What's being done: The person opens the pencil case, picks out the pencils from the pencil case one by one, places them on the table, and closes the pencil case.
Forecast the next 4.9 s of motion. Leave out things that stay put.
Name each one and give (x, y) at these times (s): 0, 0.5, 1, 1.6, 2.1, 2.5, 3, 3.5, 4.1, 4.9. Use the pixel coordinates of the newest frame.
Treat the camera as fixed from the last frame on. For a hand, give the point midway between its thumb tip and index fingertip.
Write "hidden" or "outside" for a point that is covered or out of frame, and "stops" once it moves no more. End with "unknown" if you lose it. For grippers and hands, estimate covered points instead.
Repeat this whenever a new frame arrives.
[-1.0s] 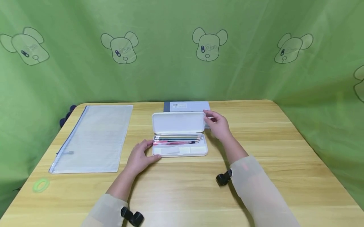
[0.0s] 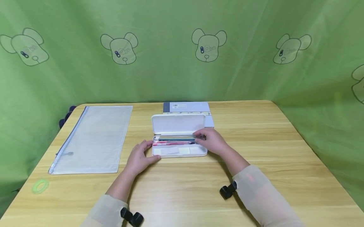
yellow pencil: (177, 136) (177, 137) (179, 136) (188, 132) (222, 135) (244, 134) (244, 136) stops
right hand: (203, 137) (203, 138) (203, 138) (213, 135) (244, 137) (266, 137) (265, 137) (262, 137) (258, 134) (219, 134)

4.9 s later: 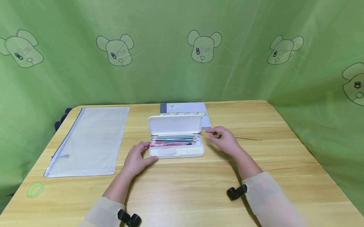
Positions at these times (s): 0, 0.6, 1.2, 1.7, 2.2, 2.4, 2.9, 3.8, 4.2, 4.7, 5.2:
teal pencil: hidden (174, 139) (174, 139) (175, 139) (182, 133) (191, 133) (217, 135) (240, 142) (240, 142) (236, 141) (236, 141)
right hand: (215, 134) (199, 138) (198, 139) (198, 139) (207, 136) (216, 135) (238, 137) (261, 142) (261, 142) (253, 139) (234, 136)

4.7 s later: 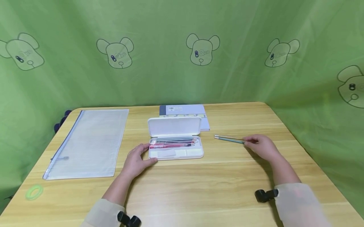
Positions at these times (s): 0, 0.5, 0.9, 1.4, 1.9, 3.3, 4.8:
dark blue striped pencil: (174, 141) (174, 141) (174, 141) (174, 141) (174, 142) (174, 141) (236, 144)
right hand: (252, 140) (233, 137) (216, 137) (200, 139) (198, 141) (199, 140) (258, 147)

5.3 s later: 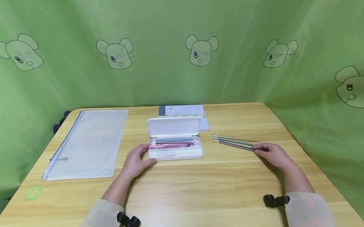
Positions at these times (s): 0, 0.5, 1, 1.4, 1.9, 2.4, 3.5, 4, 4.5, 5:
dark blue striped pencil: (173, 142) (173, 142) (173, 142) (173, 142) (173, 142) (173, 142) (173, 142) (180, 138) (204, 138) (229, 144)
right hand: (261, 149) (260, 149) (258, 146) (242, 140) (212, 140) (200, 141) (198, 142) (205, 140) (228, 141) (251, 147)

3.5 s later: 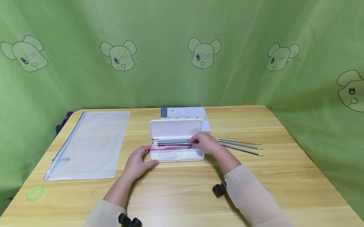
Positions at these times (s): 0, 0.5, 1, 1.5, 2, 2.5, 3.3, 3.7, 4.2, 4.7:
dark blue striped pencil: (175, 144) (182, 140) (206, 140) (231, 147) (241, 152) (241, 154) (244, 155) stops
right hand: (199, 144) (207, 142) (229, 144) (253, 150) (262, 156) (263, 157) (239, 145) (218, 142) (201, 141) (199, 143)

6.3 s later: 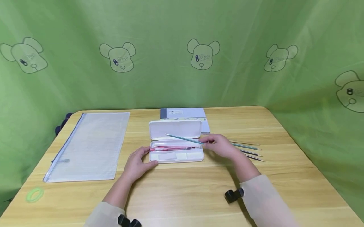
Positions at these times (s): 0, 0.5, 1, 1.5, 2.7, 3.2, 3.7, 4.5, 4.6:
teal pencil: (188, 139) (212, 143) (235, 151) (240, 158) (234, 157) stops
right hand: (210, 142) (233, 147) (255, 155) (261, 160) (245, 151) (219, 144) (202, 143) (198, 145) (198, 145)

